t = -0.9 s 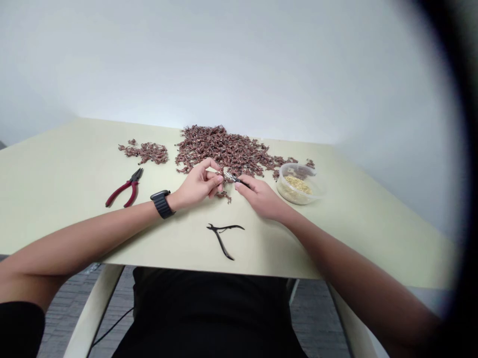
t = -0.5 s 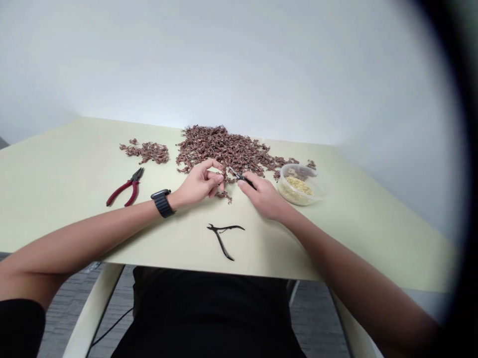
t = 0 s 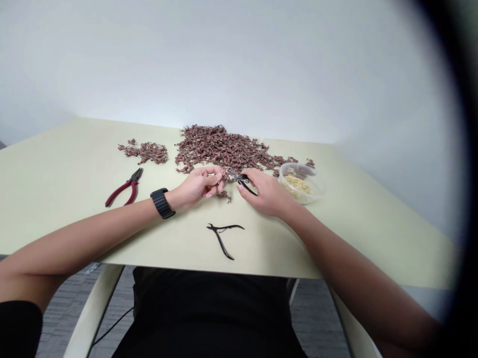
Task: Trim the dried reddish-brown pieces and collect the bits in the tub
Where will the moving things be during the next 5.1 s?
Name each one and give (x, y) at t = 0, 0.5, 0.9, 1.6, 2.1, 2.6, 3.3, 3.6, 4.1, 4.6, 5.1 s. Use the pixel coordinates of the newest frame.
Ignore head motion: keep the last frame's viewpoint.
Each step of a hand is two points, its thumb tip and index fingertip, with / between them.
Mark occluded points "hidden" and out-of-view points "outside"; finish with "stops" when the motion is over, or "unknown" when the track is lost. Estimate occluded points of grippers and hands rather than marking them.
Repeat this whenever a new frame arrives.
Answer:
left hand: (226, 175)/(222, 180) (227, 175)/(222, 177) (221, 180)/(220, 174) (225, 174)/(222, 176) (225, 174)/(222, 177) (228, 177)/(219, 172) (226, 175)/(221, 175) (225, 176)/(222, 176) (225, 175)/(221, 178) (224, 174)/(222, 178) (228, 174)/(220, 170)
right hand: (240, 186)/(238, 175) (237, 185)/(238, 187) (236, 178)/(233, 193) (238, 185)/(238, 179) (239, 185)/(239, 183) (234, 183)/(234, 191) (235, 185)/(236, 182) (238, 185)/(237, 176) (238, 186)/(236, 180) (238, 186)/(236, 179) (233, 183)/(230, 189)

